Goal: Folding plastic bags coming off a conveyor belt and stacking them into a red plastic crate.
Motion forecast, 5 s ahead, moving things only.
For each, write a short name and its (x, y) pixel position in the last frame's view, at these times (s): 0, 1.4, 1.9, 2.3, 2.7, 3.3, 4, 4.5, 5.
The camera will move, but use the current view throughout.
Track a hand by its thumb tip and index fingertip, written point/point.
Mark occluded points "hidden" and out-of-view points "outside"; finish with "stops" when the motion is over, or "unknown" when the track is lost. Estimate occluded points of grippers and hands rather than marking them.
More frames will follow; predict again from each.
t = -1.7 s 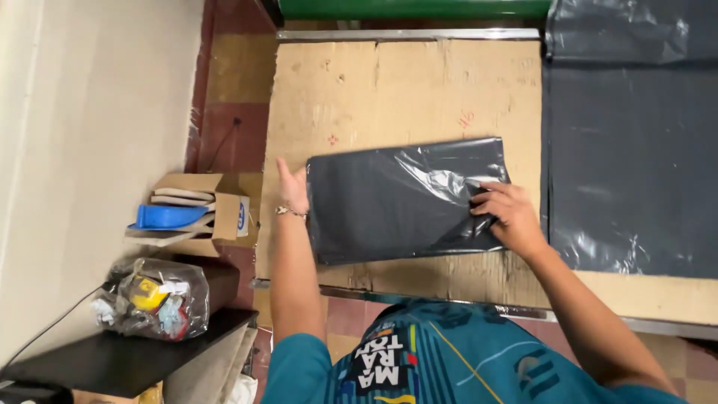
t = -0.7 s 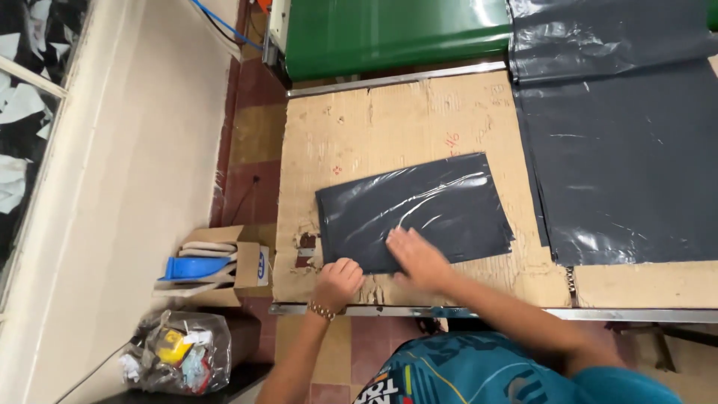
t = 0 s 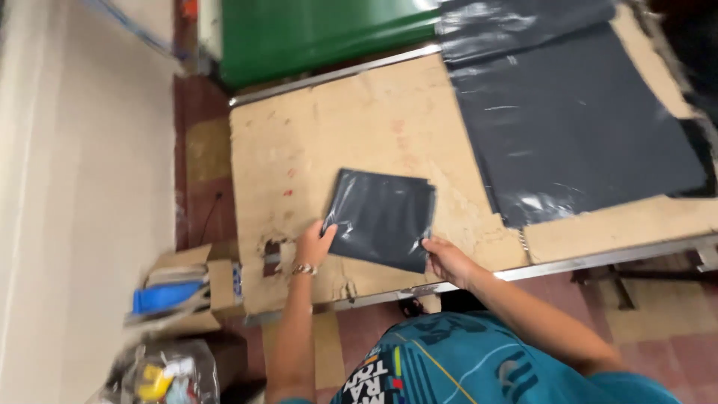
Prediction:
black plastic bag: (381, 220) (333, 231) stops
black plastic bag: (558, 107) (540, 64) (530, 44) (576, 177) (574, 159) (499, 153) (529, 170) (513, 189) (522, 182)
left hand: (334, 226)/(330, 227) (503, 200)/(488, 166) (513, 161)/(523, 145) (526, 257)/(545, 260) (514, 141)/(496, 146) (422, 111)/(412, 114) (447, 92)/(491, 105) (436, 162)/(421, 155) (468, 252)/(463, 247)
right hand: (420, 239)/(416, 243) (639, 134)/(637, 103) (657, 33)/(680, 22) outside (707, 137)/outside (551, 76)/(589, 51) (609, 123)/(620, 109) (608, 204)/(604, 194) (494, 257)/(495, 215)

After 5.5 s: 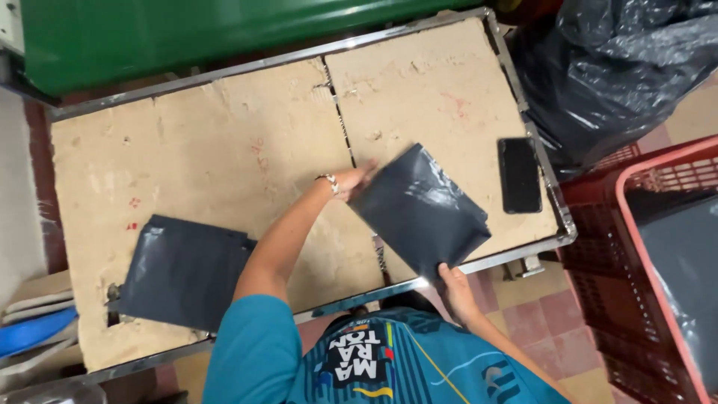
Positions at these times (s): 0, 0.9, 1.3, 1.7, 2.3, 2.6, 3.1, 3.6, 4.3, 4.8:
black plastic bag: (421, 211) (363, 244) (171, 282) (148, 287) (174, 275) (200, 300) (588, 343) outside outside outside
left hand: (378, 160)/(379, 185) (306, 273)/(293, 259) (131, 269)/(117, 270) (157, 272)/(120, 256) (167, 237)/(135, 226) (203, 249)/(193, 230) (588, 290)/(586, 221) (657, 323)/(653, 299) (624, 377)/(599, 359) outside/(703, 382)
right hand: (441, 263)/(428, 259) (401, 210)/(390, 193) (241, 278)/(241, 270) (202, 329)/(181, 306) (191, 341)/(173, 307) (224, 288)/(230, 232) (575, 324)/(571, 326) (704, 370)/(706, 371) (691, 310)/outside outside

